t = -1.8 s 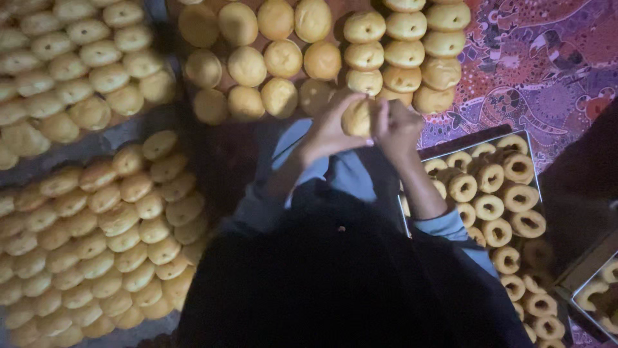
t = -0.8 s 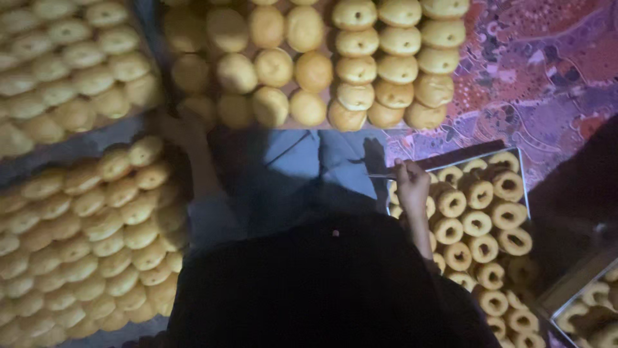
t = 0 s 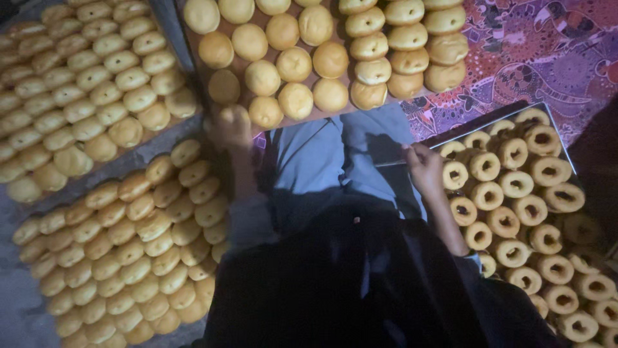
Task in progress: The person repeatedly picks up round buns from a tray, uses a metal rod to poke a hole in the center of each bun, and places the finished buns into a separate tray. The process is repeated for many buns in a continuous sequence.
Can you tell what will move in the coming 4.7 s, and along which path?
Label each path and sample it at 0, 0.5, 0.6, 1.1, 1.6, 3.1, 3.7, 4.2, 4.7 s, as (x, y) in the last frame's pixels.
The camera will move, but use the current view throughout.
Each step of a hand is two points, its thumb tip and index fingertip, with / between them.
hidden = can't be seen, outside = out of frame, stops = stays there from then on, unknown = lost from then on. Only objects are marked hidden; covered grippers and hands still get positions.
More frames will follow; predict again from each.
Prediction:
metal rod: (391, 163) (379, 167) (382, 158) (364, 148) (370, 147) (417, 128) (422, 142) (390, 146) (364, 143)
round golden bun: (330, 95) (342, 99) (348, 114) (332, 144) (344, 149) (334, 103) stops
round golden bun: (330, 60) (330, 60) (330, 60) (330, 60) (330, 60) (330, 60) (330, 61) (331, 84) (333, 136)
left hand: (252, 110)/(238, 102) (348, 107)/(332, 91) (351, 116)/(336, 101) (322, 134)/(322, 124) (346, 137)/(349, 130) (333, 122)/(348, 98) (340, 88)/(325, 58) (326, 84)/(316, 72) (328, 131)/(330, 114)
right hand: (406, 146)/(409, 161) (392, 150)/(394, 160) (396, 146)/(397, 155) (383, 143)/(386, 147) (371, 133)/(372, 143) (443, 112)/(437, 124) (445, 129)/(440, 139) (410, 130)/(405, 142) (386, 132)/(385, 141)

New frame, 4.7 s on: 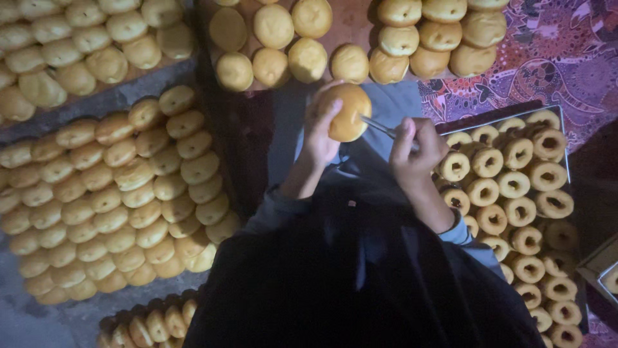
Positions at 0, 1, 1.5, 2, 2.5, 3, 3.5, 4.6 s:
metal rod: (380, 127) hidden hidden (443, 105) (444, 127) (405, 104) hidden hidden
round golden bun: (346, 112) (364, 132) (361, 105) (356, 34) stops
round golden bun: outside outside outside outside outside (350, 35) (370, 121) (369, 131)
left hand: (341, 105)/(346, 84) (360, 109)/(360, 101) (375, 119)/(360, 85) (347, 55)/(367, 25) outside (338, 39)/(335, 19) (373, 104)/(370, 84) (366, 110)/(369, 101)
right hand: (408, 120)/(403, 128) (378, 109)/(381, 124) (380, 91)/(384, 100) (481, 92)/(467, 108) (477, 120)/(466, 133) (439, 98)/(427, 110) (397, 113)/(395, 121) (403, 112)/(399, 121)

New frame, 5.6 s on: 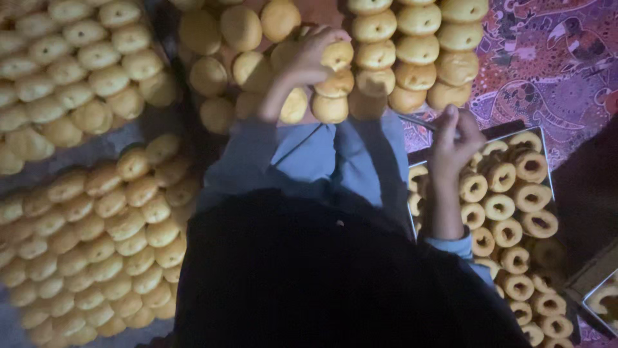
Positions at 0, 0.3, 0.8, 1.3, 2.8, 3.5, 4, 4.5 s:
metal rod: (417, 122) (441, 133) (420, 138) (372, 153) hidden hidden (421, 126) (410, 136)
round golden bun: hidden outside outside (334, 147) (352, 175) (347, 126) (332, 15) (336, 18)
left hand: (332, 71)/(349, 44) (331, 50)/(345, 28) outside (316, 134)/(327, 114) (350, 154)/(352, 146) (355, 144)/(354, 99) (318, 29)/outside outside
right hand: (450, 108)/(438, 121) (477, 124)/(464, 134) (450, 127)/(436, 141) (406, 148)/(398, 153) (375, 154)/(376, 164) (388, 107)/(386, 119) (455, 113)/(441, 129) (440, 124)/(429, 140)

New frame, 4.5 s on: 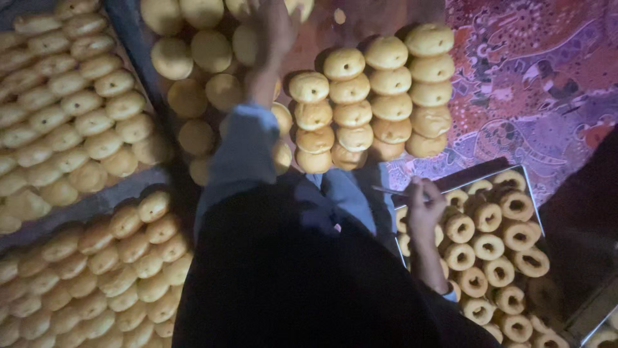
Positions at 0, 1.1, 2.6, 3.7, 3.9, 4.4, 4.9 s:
metal rod: (390, 191) hidden (354, 292) (406, 214) (410, 217) (365, 216) (333, 234)
round golden bun: (298, 7) (327, 244) (310, 262) (299, 98) (309, 70) hidden hidden
round golden bun: (281, 158) (281, 158) (281, 158) (281, 158) (281, 158) (275, 170) (295, 201)
left hand: (290, 28)/outside (326, 239)/(327, 213) (296, 250)/(314, 229) (304, 118)/(304, 84) (301, 81)/(315, 54) (279, 161)/(259, 147) (282, 193)/(284, 179)
right hand: (416, 180)/(408, 194) (360, 234)/(361, 238) (377, 295)/(382, 298) (428, 211)/(428, 211) (435, 213)/(433, 212) (385, 227)/(388, 219) (350, 240)/(350, 236)

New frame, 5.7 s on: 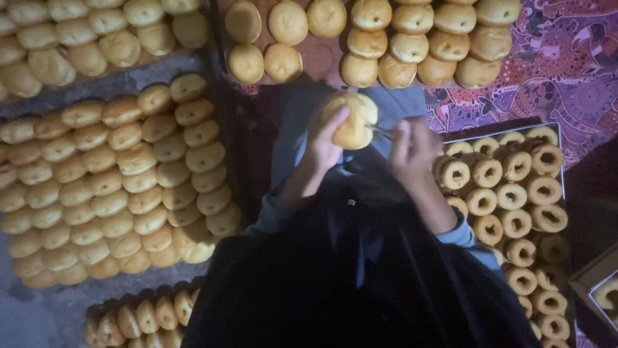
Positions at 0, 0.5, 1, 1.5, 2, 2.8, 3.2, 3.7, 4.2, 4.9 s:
metal rod: (382, 130) (376, 143) (379, 138) (382, 134) (370, 156) (450, 135) (442, 149) (424, 143) (377, 147) (378, 145)
round golden bun: (351, 121) (348, 130) (354, 132) (357, 130) (358, 145) (339, 102) (317, 73) (325, 69) stops
round golden bun: (326, 17) (326, 17) (326, 17) (326, 17) (326, 17) (326, 17) (326, 17) (326, 17) (336, 35) (345, 128)
left hand: (344, 111)/(347, 93) (335, 111)/(354, 99) (351, 120)/(360, 103) (371, 157)/(360, 105) (360, 178)/(367, 119) (339, 122)/(348, 81) (322, 101)/(318, 62) (334, 77)/(327, 36) (337, 44)/(323, 23) (330, 111)/(345, 99)
right hand: (400, 121)/(396, 130) (384, 154)/(397, 148) (363, 152)/(367, 141) (397, 136)/(405, 131) (373, 164)/(385, 158) (483, 138)/(485, 140) (464, 149)/(465, 149) (445, 150)/(450, 149) (396, 155)/(399, 151) (405, 150)/(401, 152)

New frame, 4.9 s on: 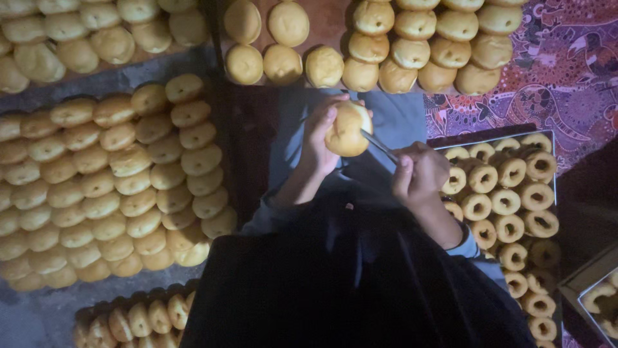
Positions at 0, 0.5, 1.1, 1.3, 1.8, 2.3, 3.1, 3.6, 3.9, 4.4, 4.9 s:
metal rod: (380, 146) (383, 152) (400, 130) (405, 123) (417, 106) (451, 137) (391, 120) hidden hidden hidden hidden
round golden bun: (348, 129) (361, 142) (363, 142) (364, 128) (329, 44) stops
round golden bun: outside outside outside outside outside outside (350, 92) (362, 167) (368, 166) (364, 145) (358, 69)
left hand: (333, 111)/(347, 99) (363, 120)/(368, 110) (362, 118)/(364, 110) (363, 113)/(360, 102) (334, 61)/(340, 31) outside (332, 79)/(344, 71) (371, 122)/(376, 118) (369, 124)/(377, 122) (359, 119)/(364, 114) (359, 106)/(362, 66)
right hand: (407, 152)/(403, 153) (403, 126)/(396, 140) (377, 123)/(379, 136) (383, 107)/(381, 117) (449, 91)/(438, 105) (483, 127)/(467, 140) (420, 117)/(417, 125) (388, 135)/(390, 145) (389, 135)/(393, 143) (377, 121)/(382, 133) (406, 81)/(405, 94)

